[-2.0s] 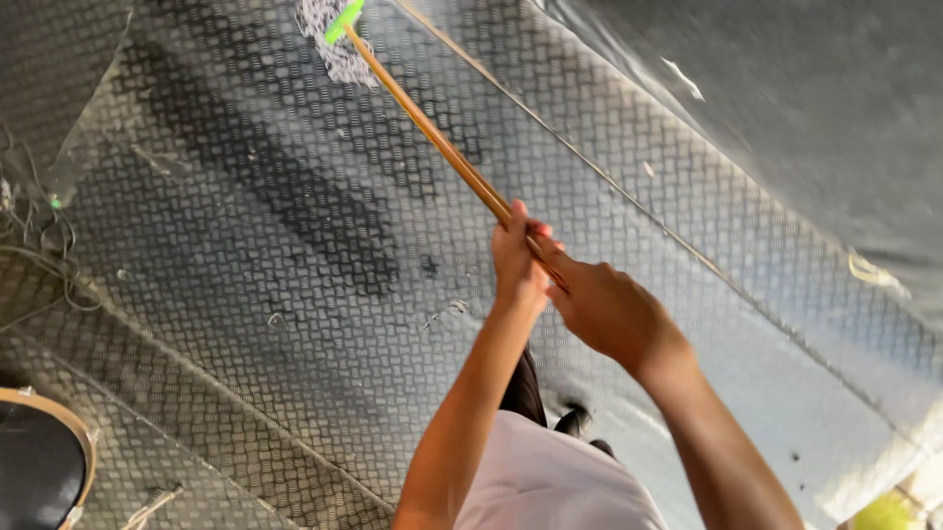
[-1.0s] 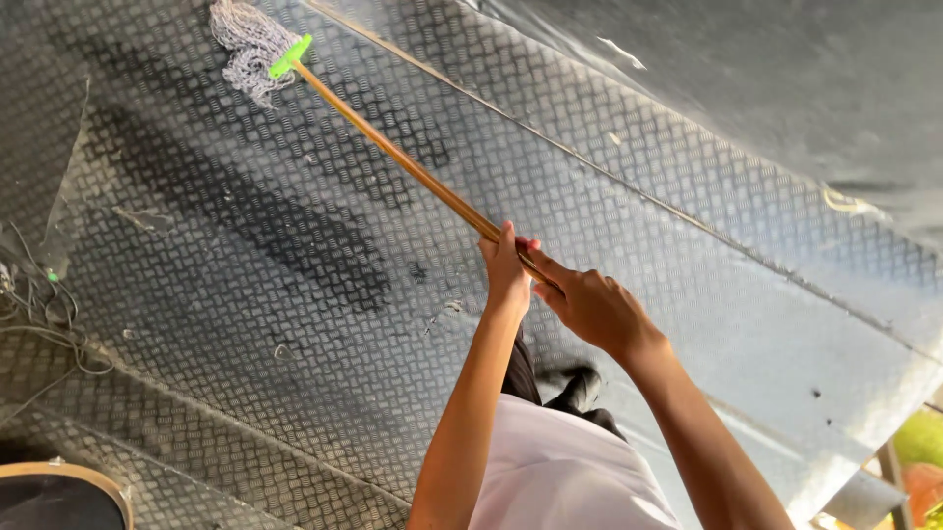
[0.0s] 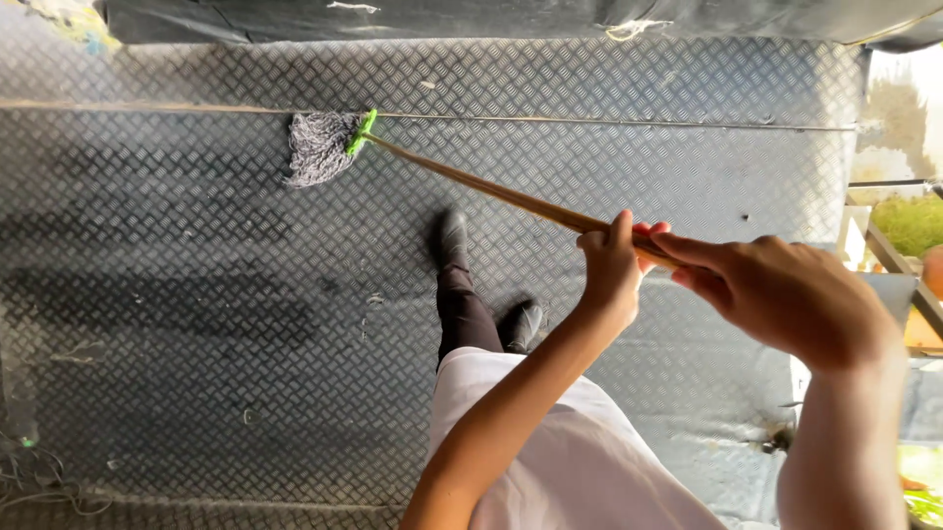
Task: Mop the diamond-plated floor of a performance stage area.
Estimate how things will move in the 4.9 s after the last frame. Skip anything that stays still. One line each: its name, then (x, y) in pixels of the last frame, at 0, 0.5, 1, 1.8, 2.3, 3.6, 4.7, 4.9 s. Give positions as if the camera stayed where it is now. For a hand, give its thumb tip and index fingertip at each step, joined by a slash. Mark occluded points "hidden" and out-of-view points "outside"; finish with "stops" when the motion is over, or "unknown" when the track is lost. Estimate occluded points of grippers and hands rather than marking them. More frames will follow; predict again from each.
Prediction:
string mop with wooden handle and green head: (494, 190) (421, 89) (457, 130) (191, 115) (120, 85) (609, 88) outside outside
left hand: (630, 216)/(634, 230) (572, 88)/(582, 106) (613, 170)/(615, 177) (323, 135)/(331, 142) (271, 100)/(278, 110) (732, 115)/(738, 124) (506, 13)/(497, 31) (580, 28)/(580, 44)
right hand: (669, 277)/(640, 233) (621, 119)/(587, 76) (660, 201)/(627, 157) (345, 143)/(313, 115) (271, 96)/(245, 71) (841, 136)/(793, 104) outside (651, 15)/outside

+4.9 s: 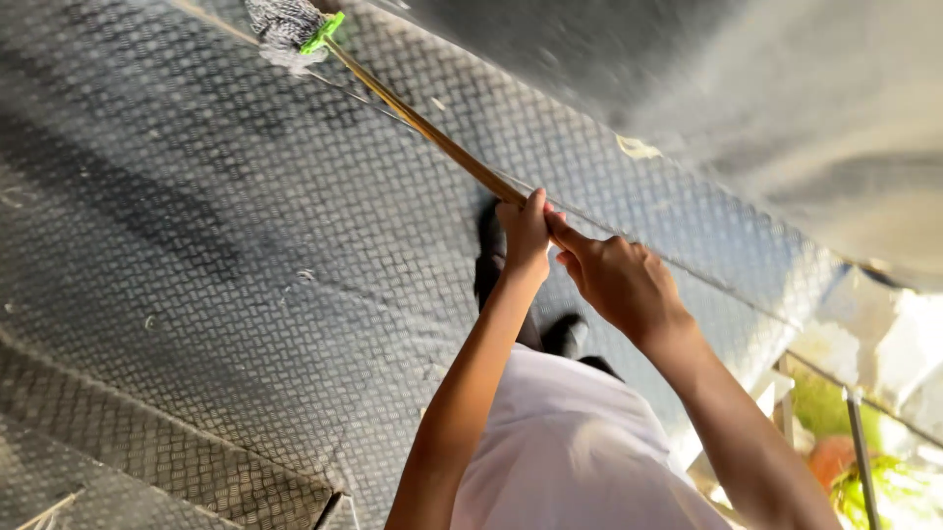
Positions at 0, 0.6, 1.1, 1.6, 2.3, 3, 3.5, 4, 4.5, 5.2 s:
string mop with wooden handle and green head: (427, 130) (620, 283) (528, 124) (394, 25) (564, 287) (440, 141) outside outside (213, 74) (166, 68)
left hand: (541, 190)/(539, 202) (719, 349)/(712, 360) (670, 188)/(668, 207) (514, 110)/(508, 119) (667, 355)/(663, 357) (546, 221)/(544, 231) (469, 58)/(460, 71) (399, 37)/(395, 48) (374, 122)/(376, 139) (320, 119)/(332, 136)
right hand: (565, 255)/(552, 212) (760, 482)/(746, 418) (679, 276)/(663, 212) (505, 158)/(504, 107) (697, 517)/(691, 445) (551, 296)/(546, 253) (436, 91)/(432, 52) (380, 96)/(377, 28) (359, 183)/(348, 136) (269, 169)/(267, 128)

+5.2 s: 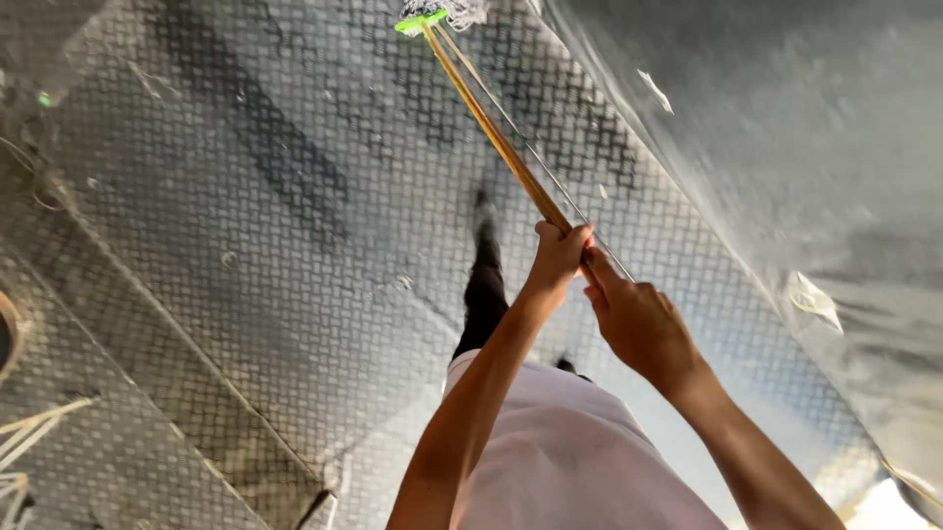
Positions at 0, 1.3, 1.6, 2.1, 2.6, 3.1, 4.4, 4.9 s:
string mop with wooden handle and green head: (498, 140) outside outside outside outside outside (17, 528) outside
left hand: (588, 227)/(581, 240) outside outside outside outside outside (73, 422)/(128, 414) outside
right hand: (589, 293)/(594, 251) outside outside outside outside outside (83, 383)/(60, 397) (63, 526)/(59, 529)

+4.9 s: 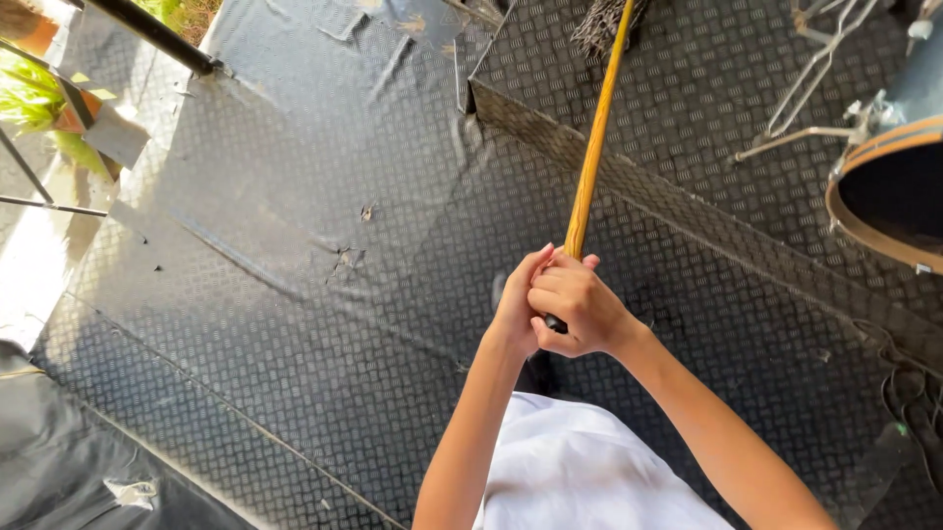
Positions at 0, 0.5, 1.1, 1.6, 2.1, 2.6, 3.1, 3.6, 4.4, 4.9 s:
string mop with wooden handle and green head: (597, 135) outside outside (507, 51) (438, 138) outside outside outside (407, 115) outside
left hand: (546, 245)/(578, 256) (524, 69)/(546, 72) (532, 80)/(553, 79) (398, 228)/(435, 201) (336, 317)/(374, 271) (480, 132)/(472, 132) outside (470, 63)/(455, 65) (340, 297)/(350, 277) (431, 80)/(444, 64)
right hand: (539, 325)/(546, 312) (526, 111)/(533, 100) (549, 111)/(562, 105) (420, 261)/(438, 256) (374, 321)/(389, 317) (470, 194)/(476, 180) (547, 44)/(555, 31) (459, 132)/(470, 117) (359, 326)/(371, 316) (441, 107)/(459, 109)

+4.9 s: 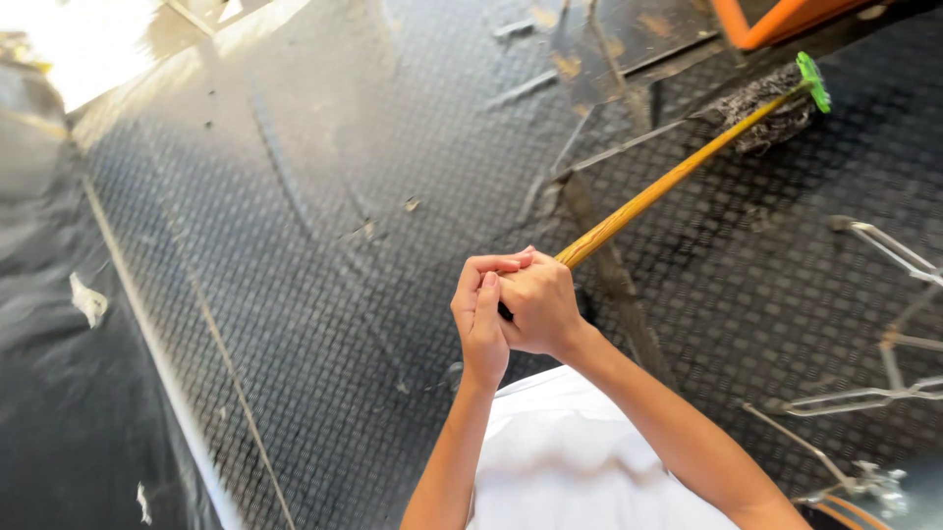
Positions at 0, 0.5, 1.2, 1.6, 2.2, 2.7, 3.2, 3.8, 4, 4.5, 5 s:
string mop with wooden handle and green head: (675, 175) (840, 86) (642, 241) (456, 383) (217, 503) (194, 486) (295, 452) (275, 514) (299, 507) (308, 501) (331, 447)
left hand: (492, 276)/(514, 268) (665, 181)/(683, 179) (475, 315)/(496, 309) (301, 451)/(326, 441) outside outside/(134, 519) (278, 488)/(310, 470) outside outside outside (318, 474)/(338, 478)
right hand: (489, 292)/(504, 303) (647, 210)/(657, 218) (468, 335)/(482, 334) (314, 453)/(329, 458) outside outside outside outside outside outside outside

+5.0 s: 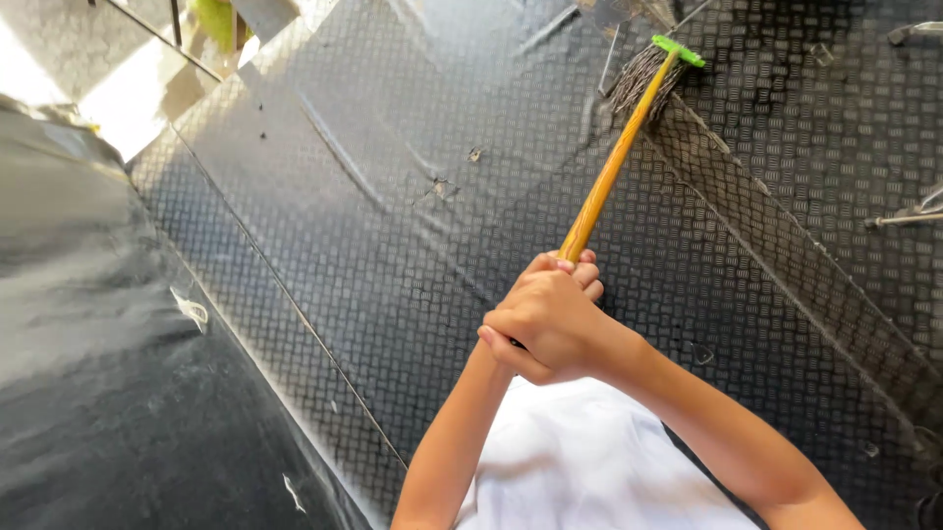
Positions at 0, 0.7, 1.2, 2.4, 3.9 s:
string mop with wooden handle and green head: (611, 168) (718, 40) (679, 124) (796, 306) (867, 69)
left hand: (565, 257)/(584, 259) (672, 158)/(693, 159) (643, 237)/(609, 251) (731, 389)/(702, 404) (729, 172)/(748, 162)
right hand: (490, 340)/(513, 343) (600, 220)/(624, 231) (538, 312)/(568, 325) (649, 496)/(671, 503) (708, 210)/(717, 212)

